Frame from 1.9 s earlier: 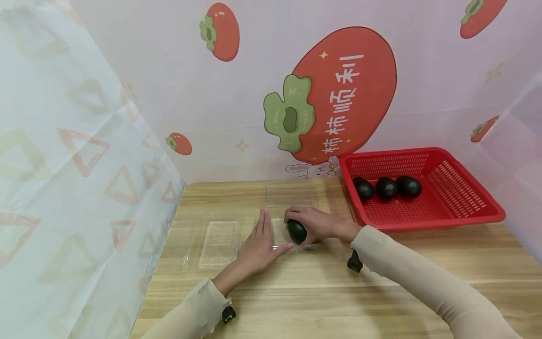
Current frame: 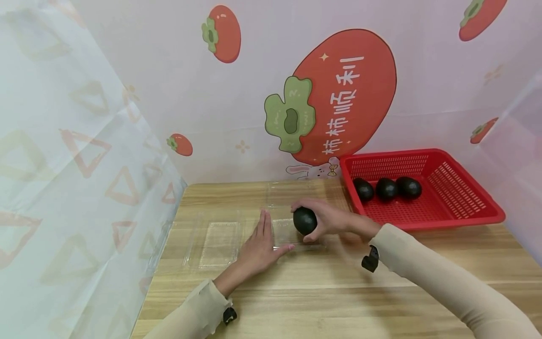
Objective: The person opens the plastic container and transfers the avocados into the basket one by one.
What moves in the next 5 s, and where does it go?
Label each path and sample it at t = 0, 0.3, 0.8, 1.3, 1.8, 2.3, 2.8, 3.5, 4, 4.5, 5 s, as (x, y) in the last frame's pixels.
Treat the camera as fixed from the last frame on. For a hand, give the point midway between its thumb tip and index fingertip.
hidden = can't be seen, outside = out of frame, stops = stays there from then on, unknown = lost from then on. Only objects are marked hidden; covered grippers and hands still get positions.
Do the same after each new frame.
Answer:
dark green avocado: (305, 220) (310, 219) (317, 217) (325, 212) (335, 208) (347, 202) (360, 192) (380, 177) (395, 167) (410, 160) (423, 158)
right hand: (298, 227) (301, 226) (308, 223) (317, 219) (325, 214) (338, 209) (350, 199) (371, 183) (387, 173) (402, 165) (416, 162)

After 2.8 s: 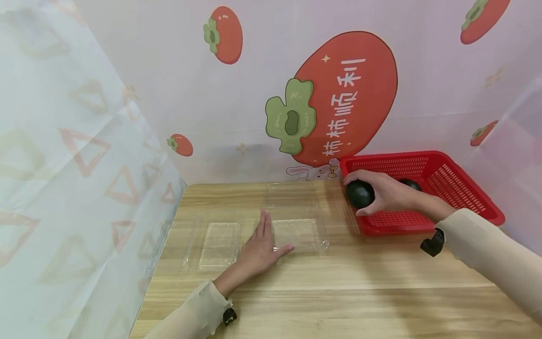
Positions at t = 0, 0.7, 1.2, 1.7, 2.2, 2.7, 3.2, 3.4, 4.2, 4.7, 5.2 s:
dark green avocado: (360, 194) (380, 179) (396, 169) (411, 162) (423, 160) (436, 166) (436, 174) (434, 176) (429, 182) (429, 182) (425, 190)
right hand: (351, 201) (371, 184) (387, 174) (402, 167) (416, 164) (428, 170) (431, 179) (431, 181) (427, 186) stops

